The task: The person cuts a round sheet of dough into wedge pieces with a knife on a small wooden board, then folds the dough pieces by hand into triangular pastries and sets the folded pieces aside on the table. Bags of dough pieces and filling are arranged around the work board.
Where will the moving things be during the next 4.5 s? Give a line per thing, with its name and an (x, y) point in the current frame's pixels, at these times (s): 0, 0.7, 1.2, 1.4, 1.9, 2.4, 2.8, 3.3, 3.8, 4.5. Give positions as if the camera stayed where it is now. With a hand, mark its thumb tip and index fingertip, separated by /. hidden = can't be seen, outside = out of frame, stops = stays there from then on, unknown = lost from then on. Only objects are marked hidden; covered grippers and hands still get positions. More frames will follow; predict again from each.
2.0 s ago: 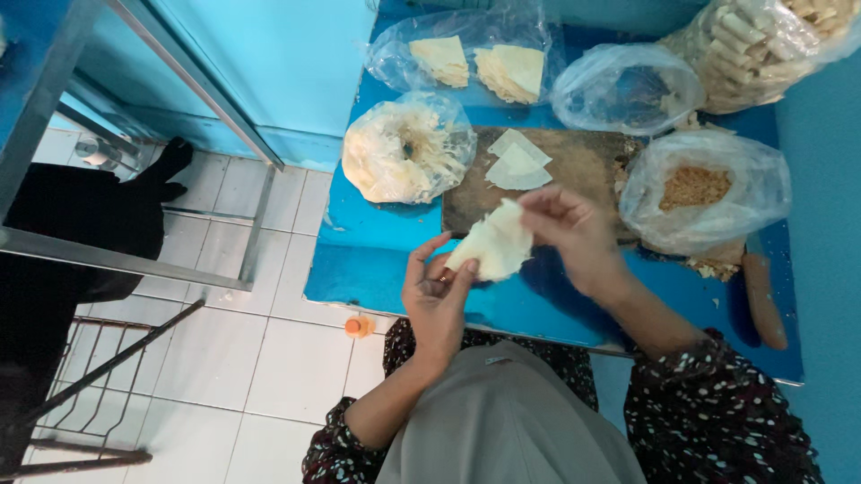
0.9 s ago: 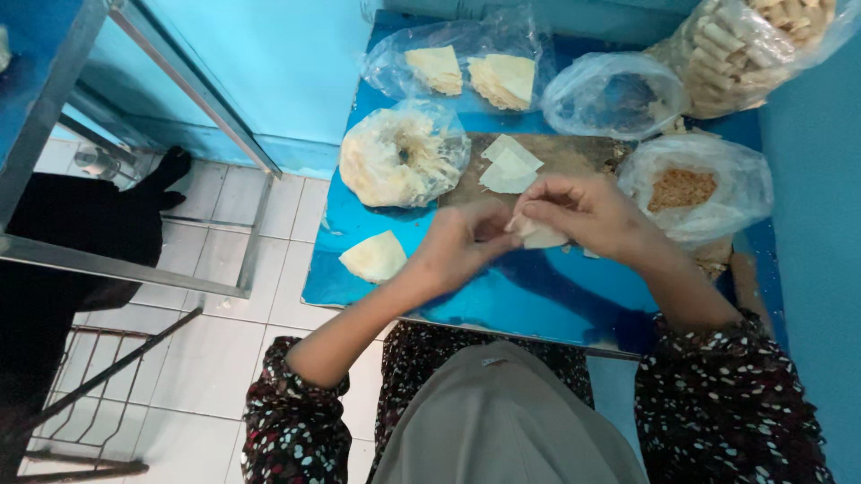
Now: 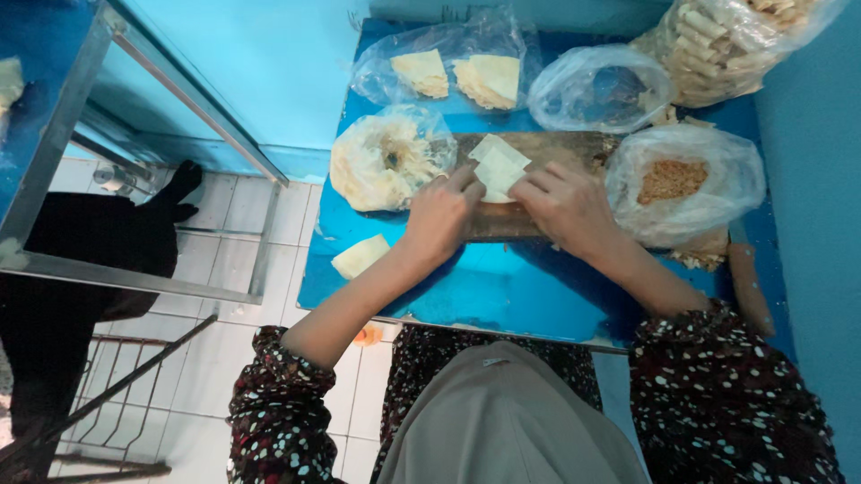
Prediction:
thin dough wrapper piece: (498, 192) (508, 205) stops
left hand: (471, 202)/(476, 195) (479, 229)/(479, 217) (495, 235)/(492, 208) (525, 264)/(526, 236) (518, 271)/(519, 253) (520, 268)/(517, 253) (516, 266)/(519, 247) (478, 203)/(485, 170) (484, 203)/(484, 171) (499, 201)/(491, 178)
right hand: (524, 202)/(519, 194) (534, 213)/(516, 197) (542, 173)/(521, 155) (501, 160)/(457, 156) (420, 149)/(425, 146) (418, 142)/(421, 140) (411, 151)/(415, 148) (549, 139)/(490, 141) (539, 186)/(503, 169) (533, 142)/(486, 124)

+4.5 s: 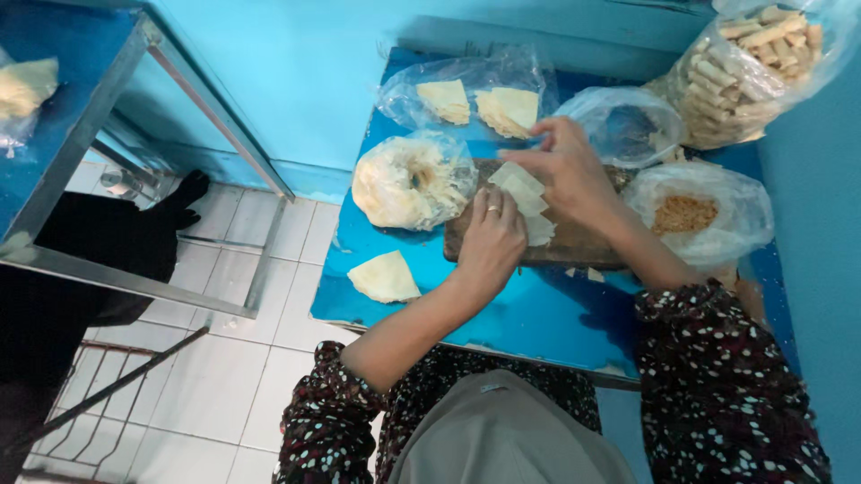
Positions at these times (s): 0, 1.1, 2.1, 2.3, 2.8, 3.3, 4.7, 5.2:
left hand: (512, 227)/(505, 205) (509, 222)/(506, 204) (504, 223)/(503, 199) (504, 223)/(503, 203) (511, 219)/(505, 206) (497, 317)/(499, 292) (501, 259)/(503, 225) (468, 286)/(483, 258)
right hand: (548, 174)/(505, 154) (546, 136)/(494, 143) (570, 177)/(536, 155) (575, 219)/(535, 208) (547, 167)/(525, 140) (530, 175)/(492, 165) (563, 217)/(559, 183) (499, 214)/(477, 190)

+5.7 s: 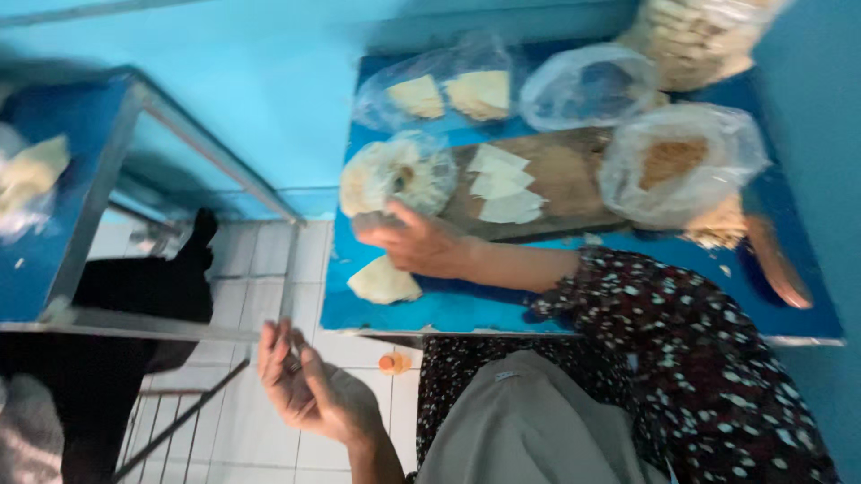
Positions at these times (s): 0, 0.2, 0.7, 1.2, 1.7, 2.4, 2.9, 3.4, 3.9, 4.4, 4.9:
left hand: (305, 351)/(286, 342) (324, 335)/(302, 325) (504, 248)/(504, 226) (468, 228)/(476, 203) (475, 223)/(474, 208) (478, 219)/(477, 211) (492, 209)/(486, 208) (494, 208)/(499, 194) (493, 224)/(492, 213) (506, 219)/(495, 208) (499, 217)/(492, 213)
right hand: (397, 254)/(388, 238) (371, 233)/(363, 217) (649, 169)/(660, 150) (659, 167)/(681, 138) (503, 214)/(508, 200) (543, 190)/(538, 160) (535, 202)/(528, 174) (524, 208)/(525, 172) (521, 210)/(520, 175) (516, 203)/(510, 176) (516, 208)/(515, 195)

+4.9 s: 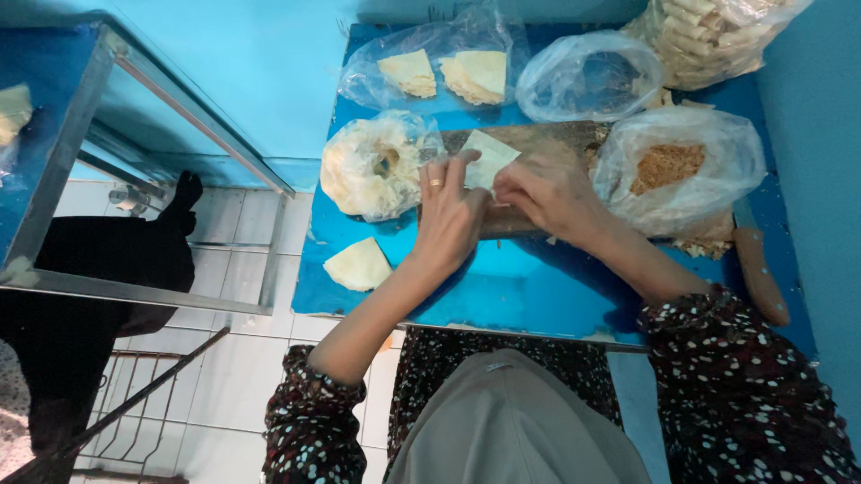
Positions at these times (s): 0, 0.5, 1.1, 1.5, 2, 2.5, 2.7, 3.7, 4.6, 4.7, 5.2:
left hand: (486, 207)/(479, 203) (487, 217)/(485, 212) (486, 214)/(484, 201) (491, 210)/(488, 207) (494, 212)/(492, 205) (486, 224)/(492, 206) (475, 223)/(470, 204) (491, 223)/(490, 215) (487, 211)/(486, 205) (489, 218)/(495, 208) (488, 211)/(486, 201)
right hand: (503, 200)/(503, 187) (507, 214)/(508, 187) (512, 216)/(513, 195) (509, 211)/(514, 196) (505, 206)/(512, 192) (512, 220)/(510, 201) (511, 221)/(513, 209) (512, 218)/(513, 206) (504, 208)/(513, 192) (504, 208)/(512, 191) (504, 212)/(503, 203)

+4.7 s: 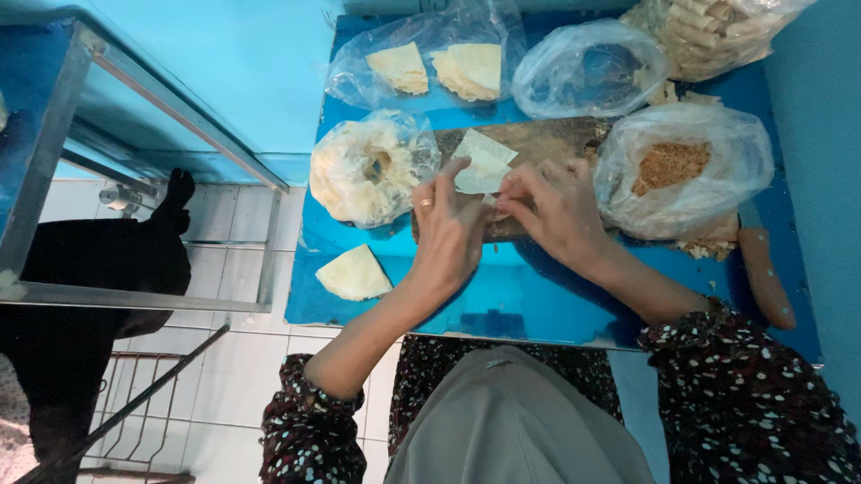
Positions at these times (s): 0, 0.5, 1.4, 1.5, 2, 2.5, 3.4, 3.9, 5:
thin dough wrapper piece: (490, 202) (489, 203) (488, 203) (487, 201) (487, 199) (487, 201) (484, 207) (514, 189) (511, 187)
left hand: (486, 220)/(492, 210) (484, 212)/(481, 202) (485, 214)/(484, 204) (484, 208)/(483, 201) (480, 207)/(481, 199) (478, 206)/(480, 199) (461, 196)/(467, 177) (482, 198)/(478, 172) (483, 196)/(477, 172)
right hand: (501, 209)/(509, 191) (501, 213)/(500, 205) (498, 211)/(502, 194) (497, 210)/(498, 194) (499, 202)/(498, 189) (498, 211)/(505, 201) (494, 213)/(479, 180) (525, 186)/(515, 142) (528, 187)/(518, 148)

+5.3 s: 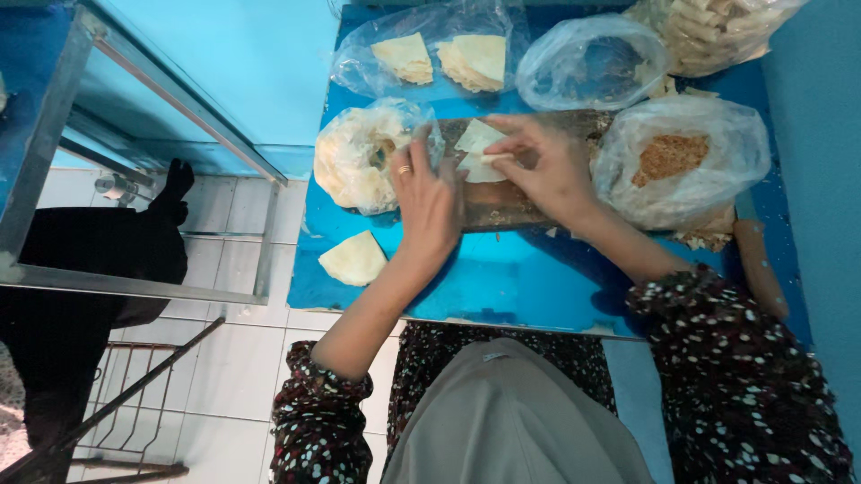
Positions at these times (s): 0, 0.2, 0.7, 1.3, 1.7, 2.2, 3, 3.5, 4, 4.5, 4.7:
thin dough wrapper piece: (492, 160) (473, 164) (487, 165) (525, 219) (540, 242) (547, 243) (623, 267) (631, 264) stops
left hand: (460, 175)/(452, 157) (458, 172)/(451, 158) (469, 183)/(464, 167) (491, 231)/(496, 193) (522, 246)/(521, 226) (533, 253)/(542, 228) (516, 260)/(510, 234) (428, 219)/(420, 212) (469, 205)/(470, 174) (479, 224)/(475, 196) (545, 262)/(543, 223)
right hand: (496, 162)/(493, 116) (488, 173)/(477, 125) (497, 174)/(498, 118) (534, 215)/(523, 161) (558, 233)/(553, 180) (555, 253)/(565, 187) (646, 262)/(683, 220) (704, 256)/(751, 228) (559, 200)/(552, 166) (648, 166)/(658, 140) (634, 183)/(644, 149)

